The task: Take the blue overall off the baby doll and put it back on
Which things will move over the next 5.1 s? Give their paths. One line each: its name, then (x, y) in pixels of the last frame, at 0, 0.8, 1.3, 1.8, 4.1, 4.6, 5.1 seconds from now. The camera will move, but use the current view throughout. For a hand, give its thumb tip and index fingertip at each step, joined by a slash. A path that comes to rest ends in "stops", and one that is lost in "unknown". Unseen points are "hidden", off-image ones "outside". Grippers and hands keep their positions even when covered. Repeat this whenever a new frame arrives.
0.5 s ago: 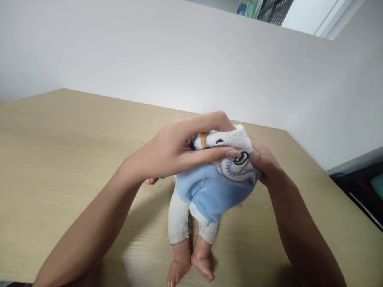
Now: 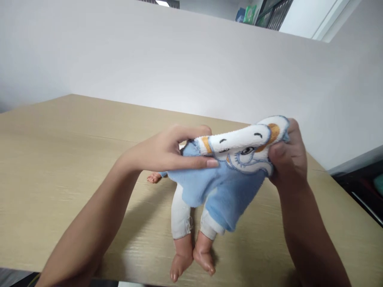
blue overall with elephant bib: (224, 174) (214, 184) (205, 182) (220, 185) (226, 167) (223, 159) (226, 159)
left hand: (219, 167)/(210, 160) (217, 158)/(212, 156) (233, 156)/(215, 160) (216, 176)/(204, 168) (207, 187)/(203, 165) (218, 167)/(205, 164) (219, 183)/(213, 159)
right hand: (265, 144)/(260, 141) (242, 205)/(221, 180) (223, 206)/(209, 196) (226, 183)/(214, 171) (233, 159)/(221, 151) (224, 188)/(212, 148) (226, 165)/(221, 143)

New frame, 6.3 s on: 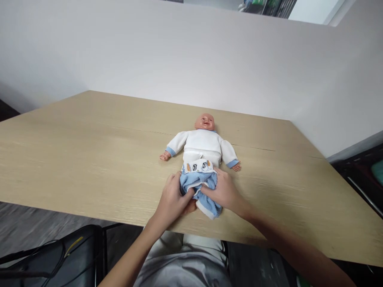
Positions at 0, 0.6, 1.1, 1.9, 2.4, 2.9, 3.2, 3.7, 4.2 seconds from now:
blue overall with elephant bib: (200, 185) (197, 191) (193, 196) (193, 187) (194, 180) (200, 187) (204, 187) (206, 186) (208, 185)
left hand: (190, 187)/(188, 183) (186, 188)/(187, 179) (182, 200)/(180, 199) (179, 190)/(176, 177) (177, 179)/(178, 169) (176, 180)/(180, 171) (196, 173)/(196, 152) (208, 175)/(205, 168) (207, 179)/(212, 176)
right hand: (200, 185)/(200, 175) (195, 186)/(194, 183) (191, 192)/(190, 183) (197, 193)/(194, 180) (194, 189)/(192, 170) (207, 184)/(209, 176) (211, 179)/(217, 175) (219, 185)/(212, 172) (220, 174)/(214, 172)

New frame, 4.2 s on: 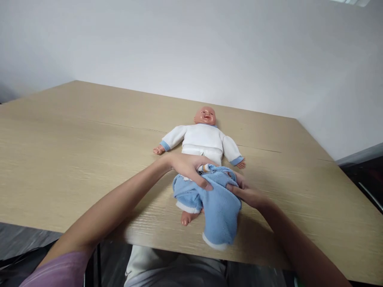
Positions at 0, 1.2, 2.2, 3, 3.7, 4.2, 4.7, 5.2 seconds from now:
blue overall with elephant bib: (211, 199) (209, 187) (206, 180) (213, 207) (214, 206) (211, 204) (208, 193) (206, 191)
left hand: (210, 194)/(216, 188) (208, 201)/(216, 193) (217, 193)/(217, 185) (215, 209)/(222, 193) (206, 212)/(215, 188) (203, 214)/(214, 191) (203, 201)/(212, 182) (197, 189)/(198, 177)
right hand: (224, 186)/(217, 179) (231, 182)/(218, 183) (224, 174)/(223, 171) (225, 217)/(223, 211) (223, 220)/(224, 207) (220, 221)/(221, 210) (223, 205)/(226, 198) (228, 185)/(226, 182)

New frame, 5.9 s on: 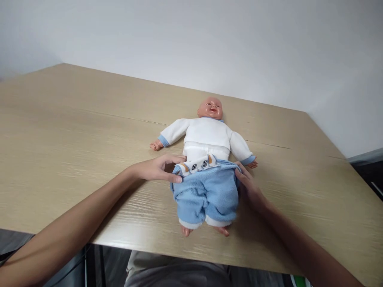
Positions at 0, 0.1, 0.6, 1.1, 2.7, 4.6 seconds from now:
blue overall with elephant bib: (207, 190) (207, 190) (207, 171) (205, 171) (204, 177) (201, 175)
baby doll: (206, 151) (206, 151) (206, 151) (206, 160) (206, 167) (205, 164)
left hand: (184, 183)/(185, 178) (185, 176)/(189, 173) (198, 134)/(195, 140) (187, 142)/(188, 144) (189, 146)/(193, 146) (187, 138)/(183, 143)
right hand: (234, 169)/(231, 174) (235, 167)/(231, 173) (235, 148)/(234, 148) (232, 151)/(225, 152) unknown

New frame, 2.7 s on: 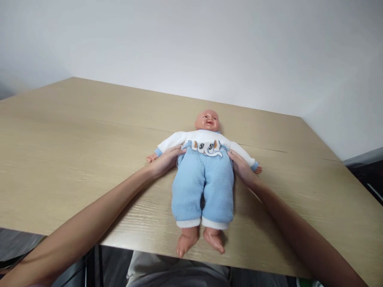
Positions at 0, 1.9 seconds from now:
left hand: (189, 151)/(193, 151) (187, 143)/(183, 148)

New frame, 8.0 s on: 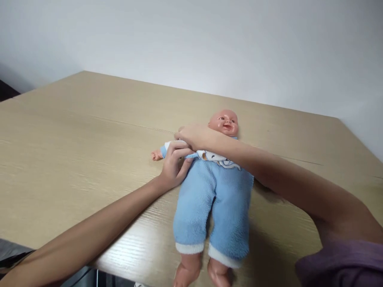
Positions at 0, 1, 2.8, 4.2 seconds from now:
blue overall with elephant bib: (214, 199) (213, 195) (212, 189) (212, 190)
left hand: (192, 157)/(193, 153) (185, 143)/(184, 144) (208, 122)/(207, 127) (206, 132)/(199, 138)
right hand: (179, 143)/(182, 139) (198, 148)/(203, 149) (213, 142)/(211, 142) (216, 140)/(212, 140)

